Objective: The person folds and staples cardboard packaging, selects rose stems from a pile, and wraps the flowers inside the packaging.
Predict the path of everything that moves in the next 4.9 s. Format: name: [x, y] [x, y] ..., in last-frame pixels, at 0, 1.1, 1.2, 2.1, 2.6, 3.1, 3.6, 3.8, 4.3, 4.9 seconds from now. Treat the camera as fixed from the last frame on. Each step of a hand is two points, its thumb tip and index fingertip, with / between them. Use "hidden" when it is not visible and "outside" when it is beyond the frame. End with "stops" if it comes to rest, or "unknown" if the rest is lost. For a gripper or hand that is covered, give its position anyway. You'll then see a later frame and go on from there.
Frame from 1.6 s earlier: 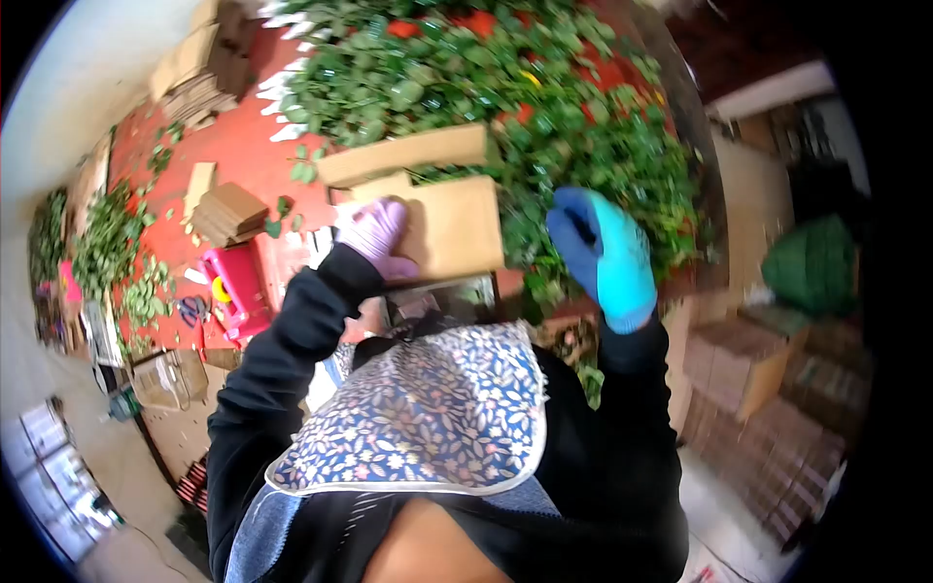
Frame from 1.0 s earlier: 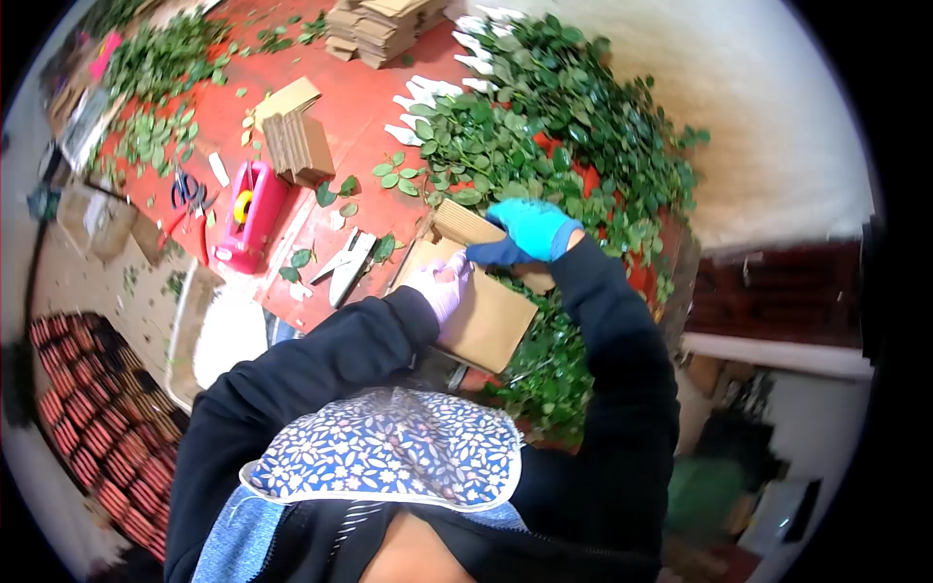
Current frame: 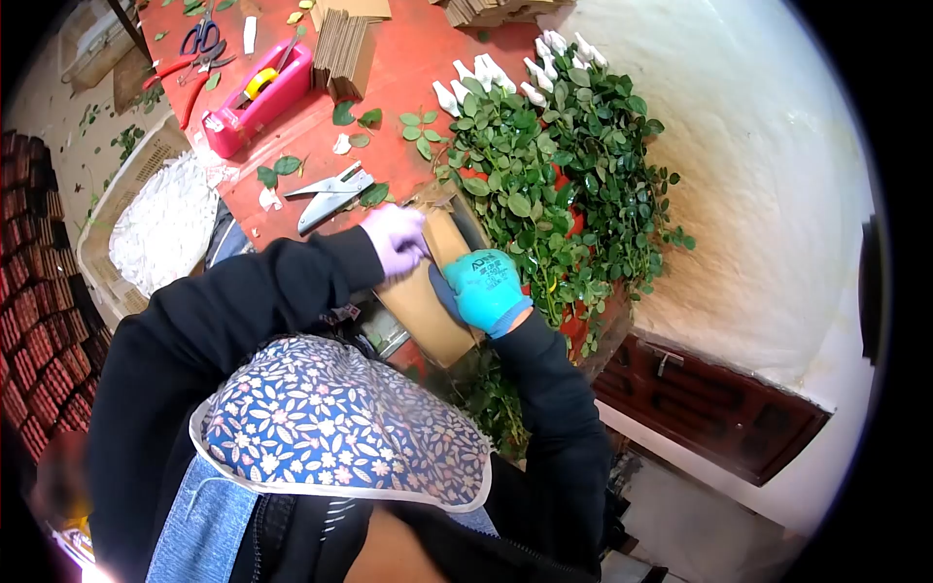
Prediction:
gray plier stapler: [332, 195] [332, 195] [335, 196] [366, 199] [355, 184] [356, 177] [356, 177] [351, 177] [341, 176] [388, 209]
left hand: [414, 262]/[419, 253] [418, 243]/[388, 234] [409, 225]/[384, 218] [323, 225]/[351, 220] [326, 195]/[358, 166] [405, 235]/[394, 246] [404, 242]/[393, 246] [385, 216]/[384, 200] [309, 192]/[328, 186] [346, 210]/[373, 212]
right hand: [437, 272]/[457, 283] [385, 304]/[437, 260] [402, 308]/[436, 263] [407, 311]/[440, 270] [389, 314]/[437, 267] stops

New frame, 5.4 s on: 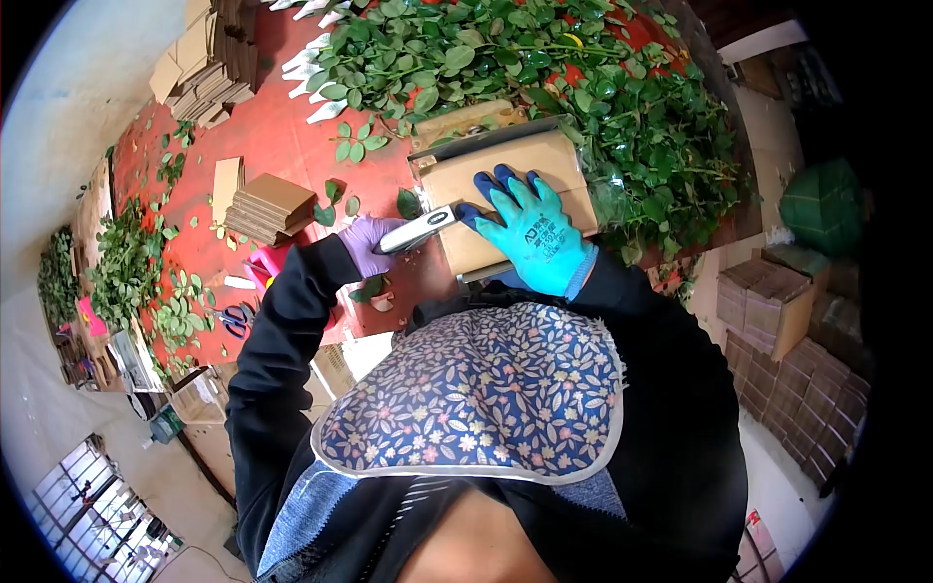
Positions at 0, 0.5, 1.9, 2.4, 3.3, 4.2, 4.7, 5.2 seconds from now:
rose bunch wrapped in brown cardboard: [507, 200] [487, 210] [481, 192] [490, 187] [451, 242] [469, 237] [484, 193] [484, 193]
gray plier stapler: [415, 230] [420, 227] [426, 280] [424, 265] [342, 238] [365, 254] [411, 208] [401, 195]
left hand: [396, 263]/[418, 234] [391, 263]/[386, 250] [406, 268]/[406, 239] [410, 248]/[406, 244] [353, 234]/[372, 243] [370, 272]/[389, 269] [438, 238]/[450, 193] [417, 215]/[420, 179]
right hand: [493, 267]/[466, 208] [569, 189]/[574, 145] [565, 167]/[568, 135] [568, 161]/[569, 132] [563, 230]/[566, 184] [570, 228]/[575, 188] [549, 235]/[567, 162] [524, 121]/[498, 92]

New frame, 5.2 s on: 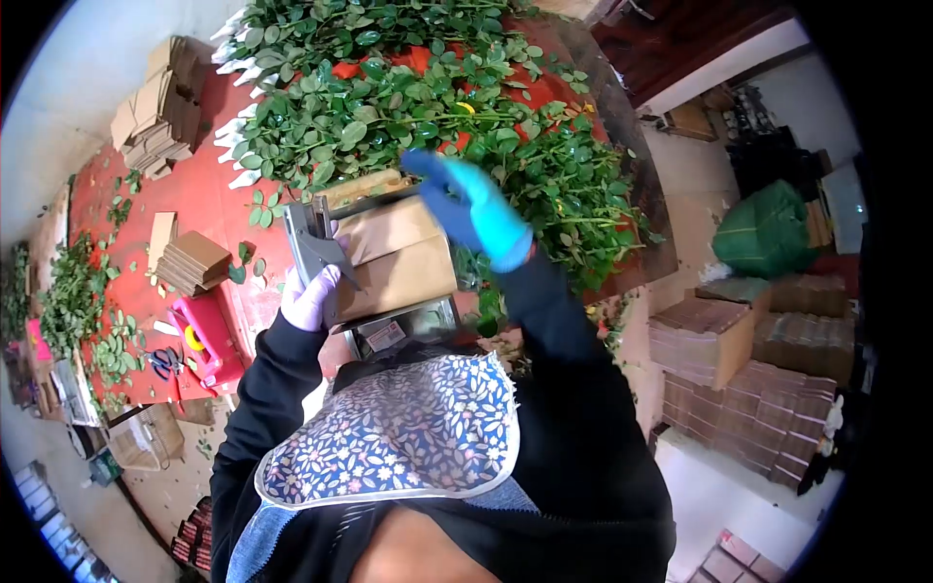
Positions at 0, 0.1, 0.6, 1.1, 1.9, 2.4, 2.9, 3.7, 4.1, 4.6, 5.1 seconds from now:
rose bunch wrapped in brown cardboard: [394, 255] [394, 255] [394, 255] [394, 255] [394, 255] [394, 255] [377, 267] [383, 273] [377, 268] [377, 269] [368, 273]
gray plier stapler: [316, 255] [308, 256] [278, 238] [271, 250] [294, 254] [328, 241] [447, 247] [478, 242] [483, 258] [475, 262] [388, 243]
left hand: [329, 273]/[333, 239] [322, 269]/[324, 239] [293, 269]/[299, 243] [287, 269]/[293, 245] [296, 254]/[316, 243] [334, 256]/[333, 226] [381, 300]/[367, 216] [385, 300]/[388, 258] [386, 299]/[383, 256] [390, 303]/[398, 260] [388, 297]/[394, 263]
right hand: [425, 191]/[404, 165] [430, 182]/[396, 159] [417, 215]/[415, 218] [426, 244]/[466, 211] [373, 278]/[381, 212] [339, 288]/[330, 212] [453, 287]/[429, 235] [463, 271]/[468, 221] [472, 295]/[468, 238] [466, 300]/[464, 248] [405, 251]/[389, 225]

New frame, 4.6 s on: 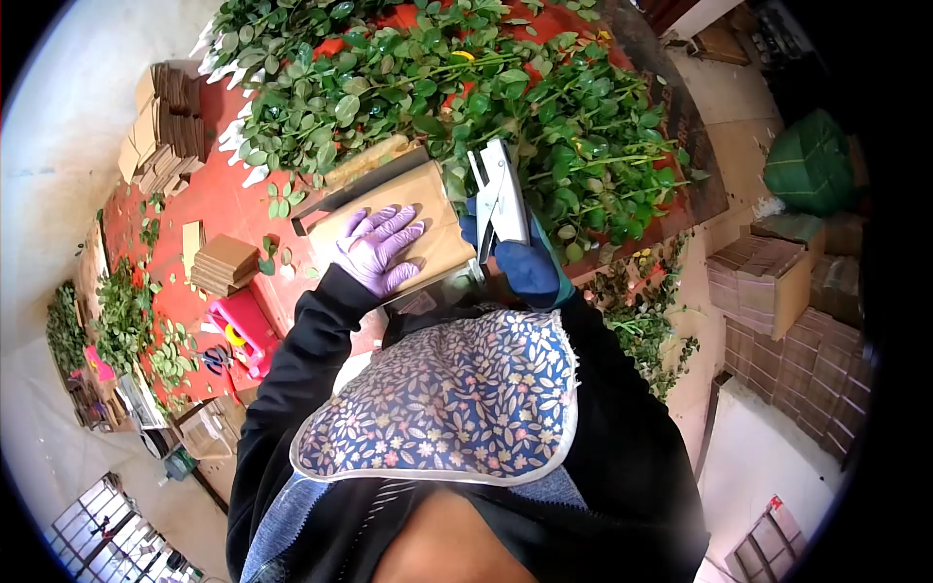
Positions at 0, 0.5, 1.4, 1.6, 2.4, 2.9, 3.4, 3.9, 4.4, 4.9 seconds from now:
gray plier stapler: [499, 200] [414, 179] [503, 208] [493, 212] [487, 210] [407, 290] [322, 356] [311, 268] [319, 289] [319, 289]
left hand: [421, 268]/[420, 221] [418, 262]/[417, 225] [422, 261]/[423, 222] [421, 261]/[421, 223] [415, 263]/[417, 228] [404, 322]/[429, 244] [328, 339]/[321, 320] [319, 281]/[288, 279] [240, 379]/[245, 385] [326, 458]/[332, 461]
right hand: [500, 249]/[488, 194] [420, 204]/[400, 182] [521, 222]/[513, 205] [512, 225]/[502, 209] [491, 231]/[500, 211] [450, 222]/[421, 194] [459, 183]/[434, 156] [436, 167]/[403, 135] [302, 410]/[290, 399] [276, 372]/[277, 383]

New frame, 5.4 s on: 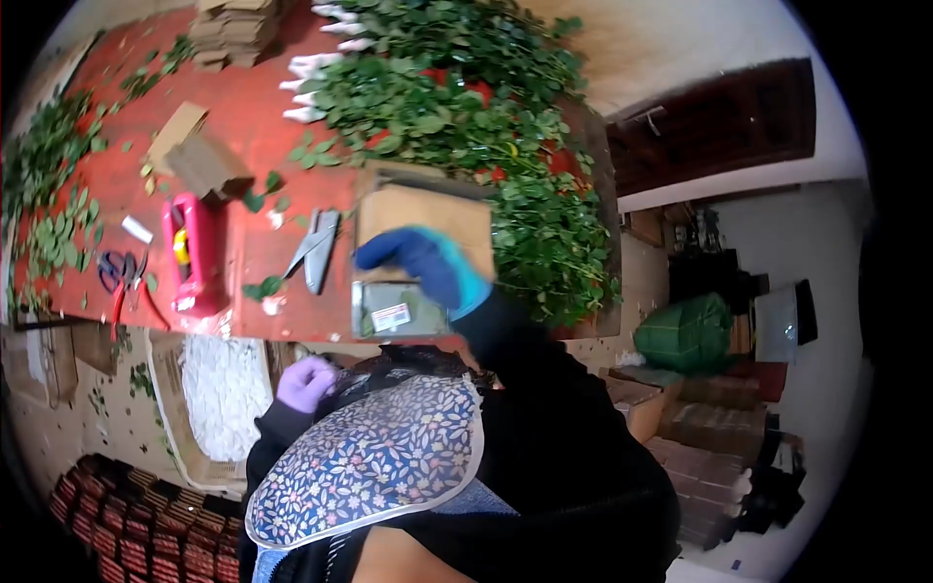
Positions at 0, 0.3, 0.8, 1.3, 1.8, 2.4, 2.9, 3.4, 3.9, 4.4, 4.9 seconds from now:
strip of clear tape: [343, 318] [389, 296] [455, 264] [506, 240] [474, 278] hidden hidden hidden hidden hidden hidden
strip of clear tape: hidden hidden hidden hidden hidden hidden hidden hidden [226, 353] [263, 374] [500, 249]
left hand: [339, 368]/[340, 374] [515, 267]/[512, 274] [492, 283]/[487, 290] [502, 297]/[501, 300] [483, 308]/[485, 312] [447, 283]/[432, 291] [464, 293]/[458, 300] [207, 268]/[197, 278] [227, 390]/[235, 394] [269, 395]/[274, 393] [465, 280]/[453, 267]
right hand: [405, 238]/[380, 249] [492, 161]/[478, 169] [419, 213]/[415, 215] [522, 203]/[511, 201] [495, 302]/[485, 293] [498, 305]/[489, 300] [522, 340]/[506, 319] [444, 370]/[425, 352] [257, 349]/[245, 337] [263, 328]/[252, 341] [541, 231]/[532, 219]

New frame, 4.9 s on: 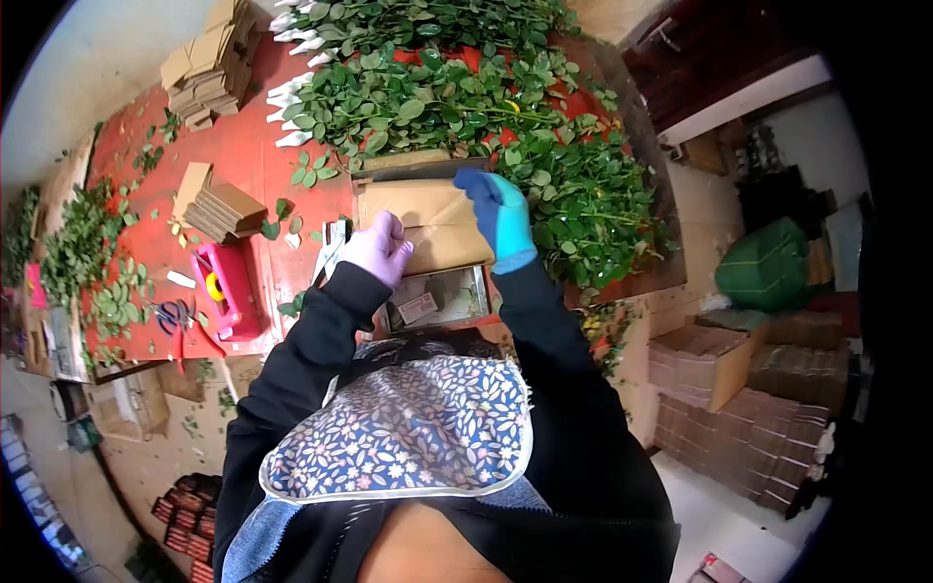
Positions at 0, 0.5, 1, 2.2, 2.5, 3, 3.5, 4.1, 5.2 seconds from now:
rose bunch wrapped in brown cardboard: [426, 224] [437, 218] [421, 230] [337, 499] outside outside outside [373, 580] [373, 580]
left hand: [409, 248]/[395, 240] [442, 277]/[445, 215] [368, 242]/[344, 219] [404, 540]/[332, 546] outside outside/[396, 582] outside/[391, 581] [403, 531]/[405, 528] [402, 483]/[393, 477]
right hand: [469, 184]/[461, 176] [518, 256]/[508, 249] [518, 262]/[505, 244] [277, 464]/[283, 471] outside outside [377, 580]/[366, 580] [394, 356]/[392, 326] [387, 322]/[383, 314]

